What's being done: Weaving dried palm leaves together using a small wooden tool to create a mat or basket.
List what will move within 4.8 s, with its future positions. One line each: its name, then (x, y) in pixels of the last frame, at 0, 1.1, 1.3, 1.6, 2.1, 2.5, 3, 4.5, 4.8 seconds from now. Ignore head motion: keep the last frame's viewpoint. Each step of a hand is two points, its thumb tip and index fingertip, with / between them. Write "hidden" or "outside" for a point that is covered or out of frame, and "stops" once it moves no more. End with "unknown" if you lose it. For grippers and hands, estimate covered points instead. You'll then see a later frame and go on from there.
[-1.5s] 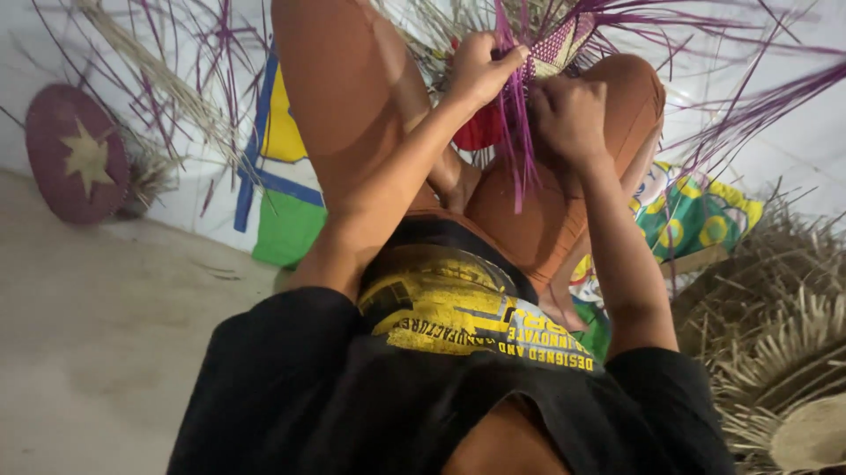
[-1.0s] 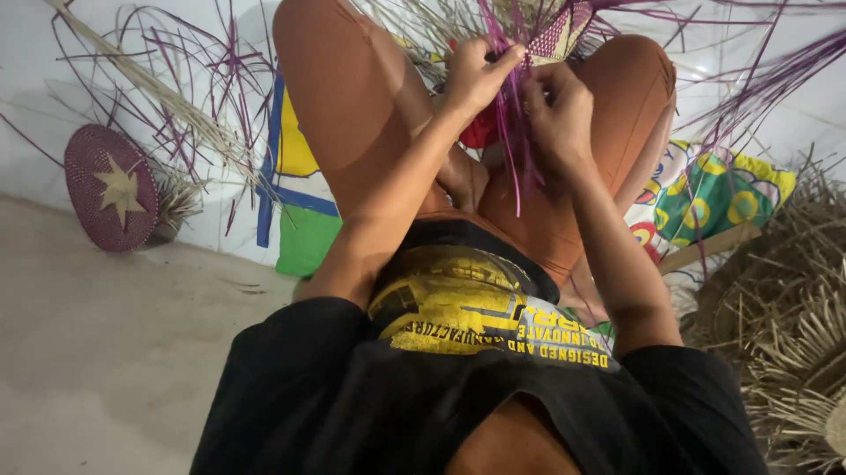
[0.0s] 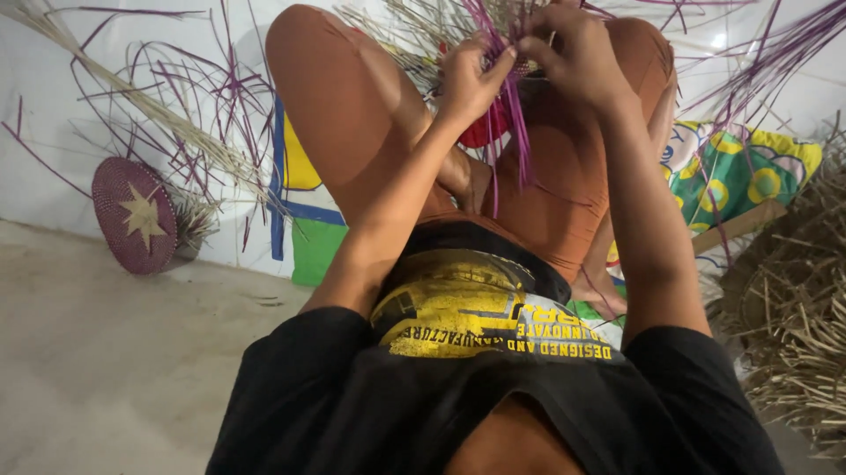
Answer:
unfinished purple and cream palm-leaf weaving: (524, 55) (525, 58) (525, 56) (528, 60) (537, 37) (533, 37) (527, 35) (508, 43) (503, 44)
left hand: (510, 53)/(507, 50) (515, 47)/(509, 38) (519, 46)/(512, 45) (503, 47)/(506, 52) (521, 28)/(513, 46) (501, 59)/(492, 49) (488, 55)/(489, 48) (489, 34)/(484, 35) (489, 33)/(491, 25)
right hand: (530, 47)/(529, 37) (531, 43)/(521, 29) (535, 43)/(534, 34) (504, 66)/(496, 57) (527, 53)/(520, 64) (524, 57)/(521, 67) (520, 53)/(513, 63) (499, 21)/(507, 9) (500, 36)/(498, 27)

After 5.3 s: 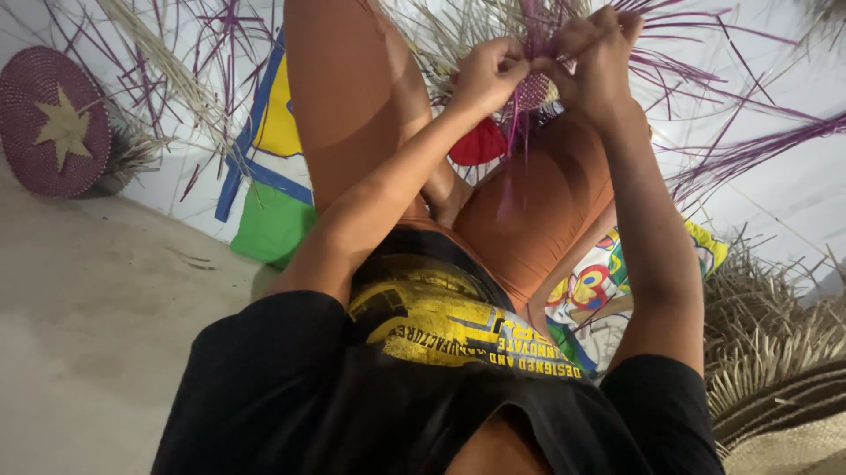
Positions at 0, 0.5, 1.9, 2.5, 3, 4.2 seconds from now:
left hand: (523, 69)/(524, 69) (529, 68)/(527, 71) (537, 82)/(522, 83) (529, 78)/(513, 86) (531, 77)/(511, 86) (538, 78)/(531, 74)
right hand: (537, 63)/(545, 58) (537, 57)/(544, 45) (553, 72)/(556, 67) (548, 95)/(543, 88) (549, 58)/(560, 62) (554, 86)/(549, 77)

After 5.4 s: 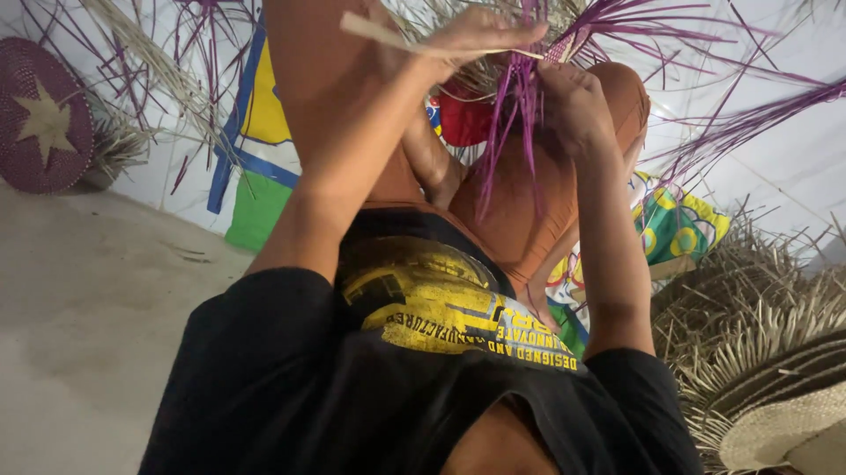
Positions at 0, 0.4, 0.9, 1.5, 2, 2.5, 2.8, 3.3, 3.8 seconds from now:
unfinished purple and cream palm-leaf weaving: (545, 55) (541, 57) (537, 55) (523, 67) stops
left hand: (539, 39)/(492, 53) (500, 65)/(501, 57) (493, 56)/(495, 56) (500, 45)/(502, 44) (507, 45)/(508, 49) (510, 38)/(507, 41) (513, 36)/(513, 35) (522, 44)/(525, 35) (521, 41)/(518, 43)
right hand: (545, 65)/(541, 80) (539, 72)/(530, 83) (543, 65)/(531, 78) (513, 45)/(523, 34) (527, 53)/(522, 45) (527, 31)/(529, 17) (528, 41)/(533, 32) stops

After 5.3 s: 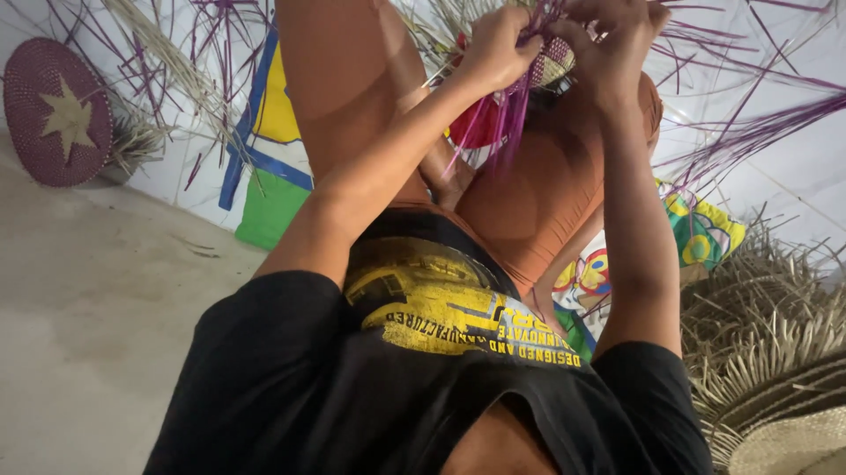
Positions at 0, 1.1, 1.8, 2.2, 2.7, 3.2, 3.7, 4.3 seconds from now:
unfinished purple and cream palm-leaf weaving: (547, 58) (552, 48) (556, 64) (562, 61) (591, 46) (569, 52) (561, 57) (547, 62)
left hand: (536, 42)/(527, 37) (541, 42)/(536, 42) (558, 50)/(541, 51) (557, 47)/(548, 48) (577, 53)/(573, 50) (555, 31)/(522, 50) (524, 64)/(521, 55) (521, 56)/(520, 55)
right hand: (552, 34)/(567, 20) (543, 73)/(547, 65) (570, 53)/(573, 44) (580, 54)/(575, 56) (580, 69)/(566, 85) (562, 72)/(552, 74) (558, 75)/(548, 79) (574, 67)/(571, 55)

